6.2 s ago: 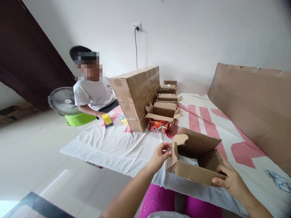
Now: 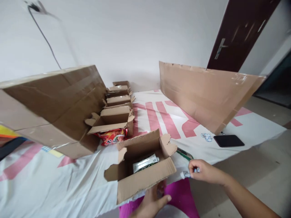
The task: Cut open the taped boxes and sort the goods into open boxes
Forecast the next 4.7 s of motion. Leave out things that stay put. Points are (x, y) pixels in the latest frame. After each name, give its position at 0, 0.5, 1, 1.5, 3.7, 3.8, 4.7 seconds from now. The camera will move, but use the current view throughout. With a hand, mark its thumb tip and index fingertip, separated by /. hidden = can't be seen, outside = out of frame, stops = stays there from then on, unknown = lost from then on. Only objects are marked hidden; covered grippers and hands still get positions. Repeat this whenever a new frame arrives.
open cardboard box: (143, 165) (145, 163) (145, 163) (145, 163) hidden (150, 165) (146, 167)
small white wrapper: (187, 174) (170, 180) (167, 181) (163, 186) hidden hidden hidden
left hand: (169, 196)/(166, 186) (163, 181)/(163, 184) (165, 184)/(164, 179) (162, 183)/(162, 180) (69, 160)/(65, 162) (95, 171)/(93, 174) (128, 175)/(127, 151)
right hand: (193, 174)/(192, 174) (168, 183)/(169, 185) (164, 184)/(165, 183) (167, 183)/(167, 181) unknown

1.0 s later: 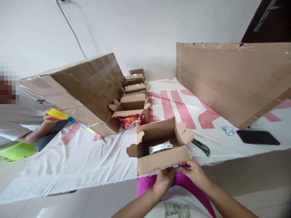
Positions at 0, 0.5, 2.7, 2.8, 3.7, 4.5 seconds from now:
open cardboard box: (160, 147) (160, 147) hidden (164, 150) (161, 151) (171, 161)
green and white packet: (161, 148) (161, 148) (161, 148) (161, 148) (161, 148) (164, 158)
left hand: (179, 168)/(178, 164) (176, 167)/(176, 164) (99, 136)/(97, 137) (119, 147)/(117, 150) (145, 155)/(144, 135) (156, 190)/(155, 161)

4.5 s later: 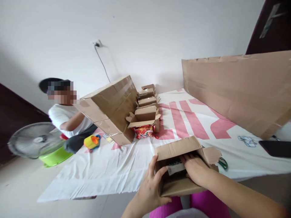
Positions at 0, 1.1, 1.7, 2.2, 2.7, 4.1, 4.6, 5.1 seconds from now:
open cardboard box: (182, 168) (139, 146) (135, 141) stops
green and white packet: (176, 168) (207, 161) (193, 165) (178, 116) (175, 113) (144, 163) (144, 159) (142, 160)
left hand: (169, 201)/(167, 169) (125, 159)/(125, 161) (166, 172)/(161, 154) (170, 114)/(168, 113) (169, 108)/(169, 108) (140, 172)/(138, 161) (139, 166)/(136, 157) (138, 164)/(136, 157)
right hand: (187, 168)/(178, 159) (211, 168)/(213, 156) (198, 172)/(198, 160) (185, 113)/(187, 110) (181, 108)/(181, 107) (174, 176)/(173, 174) (173, 171)/(171, 170) (157, 160)/(155, 143)

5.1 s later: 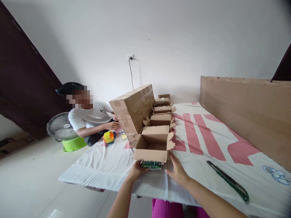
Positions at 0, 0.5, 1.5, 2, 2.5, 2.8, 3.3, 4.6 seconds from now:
open cardboard box: (153, 144) (149, 148) (154, 142) (150, 143) (153, 137) stops
left hand: (148, 169)/(146, 161) (145, 168)/(144, 162) (152, 170)/(150, 161) (147, 171)/(147, 162) (150, 171)/(148, 159) (151, 170)/(148, 162) (151, 171)/(147, 163) (154, 167)/(154, 158)
right hand: (168, 169)/(168, 151) (163, 174)/(165, 154) (171, 162)/(172, 160) (171, 168)/(170, 159) (171, 169)/(169, 159) (171, 168)/(169, 159) (171, 169)/(169, 159) (171, 171)/(167, 161)

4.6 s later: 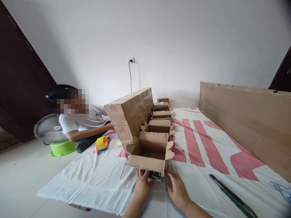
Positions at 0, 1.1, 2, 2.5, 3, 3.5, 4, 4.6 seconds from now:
green and white packet: (154, 176) (154, 169) stops
cardboard box with shiny tape: hidden (96, 160) (96, 160) (106, 169) (121, 203) (213, 217) (189, 199) (180, 200)
green utility knife: (233, 196) (233, 196) (233, 196) (233, 196) (233, 196) (233, 196) (226, 184) (205, 186)
left hand: (151, 181)/(151, 170) (153, 176)/(150, 163) (149, 174)/(148, 163) (101, 152)/(92, 150) (108, 183)/(98, 185) (164, 191)/(158, 185) (168, 195)/(169, 195) (163, 197)/(158, 195)
right hand: (170, 186)/(166, 174) (168, 176)/(167, 163) (169, 175)/(165, 172) (168, 176)/(165, 175) (167, 176)/(165, 177) (206, 166)/(202, 170) (229, 189)/(226, 182) (210, 194)/(213, 192)

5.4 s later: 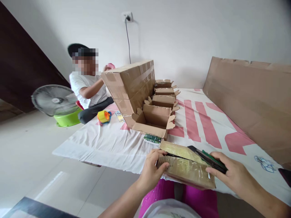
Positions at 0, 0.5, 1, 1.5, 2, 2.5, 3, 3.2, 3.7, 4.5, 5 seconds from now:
cardboard box with shiny tape: (186, 165) (184, 163) (184, 162) (184, 162) (182, 161) (184, 170) (184, 170) (186, 170) (185, 171) (188, 171) (188, 166)
green utility knife: (208, 159) (188, 158) (202, 159) (213, 160) (222, 162) (240, 164) (224, 166) (241, 175) stops
left hand: (167, 162)/(165, 161) (166, 162)/(164, 165) (166, 161)/(165, 162) (166, 161)/(166, 158) (165, 161)/(165, 157) (168, 197)/(167, 183) (165, 169)/(168, 167) (169, 174)/(175, 175) (171, 173)/(174, 173) (171, 170)/(171, 166) (167, 177)/(163, 171)
right hand: (208, 166)/(208, 158) (200, 160)/(189, 155) unknown

